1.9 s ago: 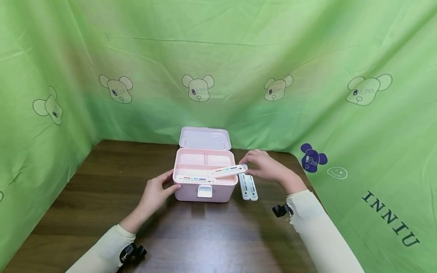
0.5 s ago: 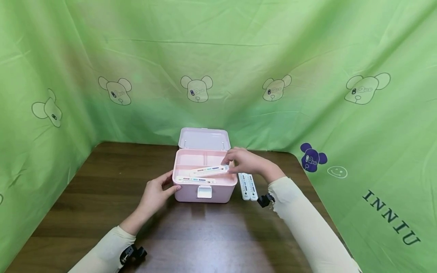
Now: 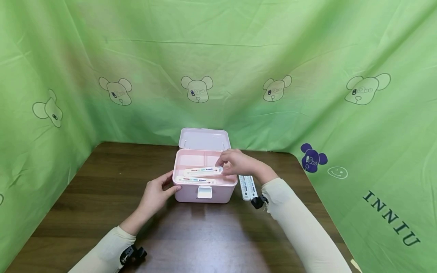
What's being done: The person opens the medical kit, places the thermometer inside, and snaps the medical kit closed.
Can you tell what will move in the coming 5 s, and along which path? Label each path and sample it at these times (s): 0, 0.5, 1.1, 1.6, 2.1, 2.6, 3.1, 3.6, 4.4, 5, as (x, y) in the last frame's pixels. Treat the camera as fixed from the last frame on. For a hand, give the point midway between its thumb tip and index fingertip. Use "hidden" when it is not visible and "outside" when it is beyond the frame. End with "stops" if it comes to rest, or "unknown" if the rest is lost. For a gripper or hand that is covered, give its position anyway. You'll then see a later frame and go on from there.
right hand: (232, 171) (226, 172) (224, 174) (224, 174) (224, 174) (225, 174) (229, 174) (240, 175) (263, 181) (270, 188)

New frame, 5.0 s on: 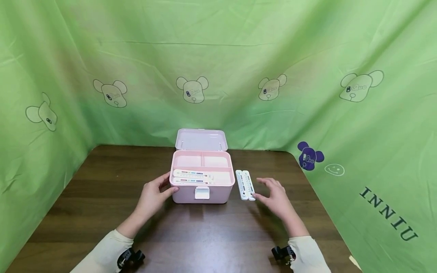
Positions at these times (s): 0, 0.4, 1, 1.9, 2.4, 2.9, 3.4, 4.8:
thermometer in white case: (249, 185) (249, 185) (249, 185) (248, 185) (253, 185) (257, 181) (251, 176) (215, 174)
right hand: (267, 187) (267, 190) (264, 197) (263, 196) (272, 196) (281, 190) (277, 184) (246, 175)

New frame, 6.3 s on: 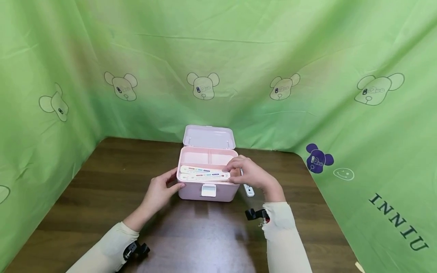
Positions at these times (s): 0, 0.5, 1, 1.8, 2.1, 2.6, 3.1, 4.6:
thermometer in white case: (209, 177) (205, 176) (200, 176) stops
right hand: (239, 177) (233, 177) (230, 178) (229, 179) (230, 175) (236, 173) (249, 175) (266, 188)

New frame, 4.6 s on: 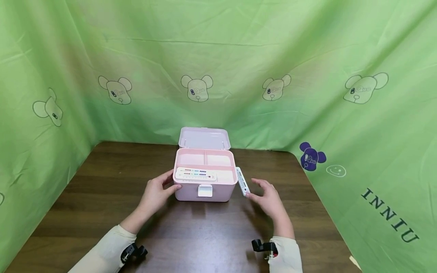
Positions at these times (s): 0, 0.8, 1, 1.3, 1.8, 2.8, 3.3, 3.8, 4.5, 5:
thermometer in white case: (242, 181) (242, 181) (242, 181) (243, 178) (245, 176) (260, 171) (252, 172) (239, 174) (230, 171) (224, 171)
right hand: (261, 186) (260, 192) (258, 192) (257, 191) (261, 189) (283, 179) (277, 174) (266, 172) (258, 169) (251, 168)

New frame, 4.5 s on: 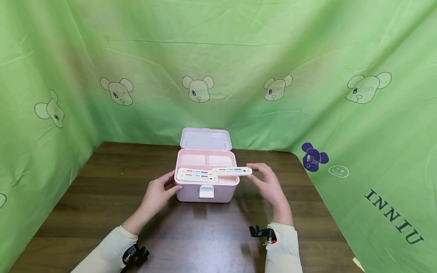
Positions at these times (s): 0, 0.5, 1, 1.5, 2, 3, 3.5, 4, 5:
thermometer in white case: (231, 171) (226, 170) (219, 169) (212, 170) (205, 171) (200, 171) stops
right hand: (259, 170) (253, 169) (246, 167) (240, 169) (233, 173) (228, 172) stops

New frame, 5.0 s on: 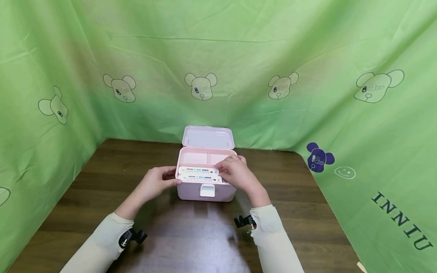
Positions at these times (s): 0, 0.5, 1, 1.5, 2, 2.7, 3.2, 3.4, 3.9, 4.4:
left hand: (192, 175) (192, 165) (189, 150) (193, 148) (193, 146) stops
right hand: (229, 171) (239, 161) (250, 150) (245, 151) stops

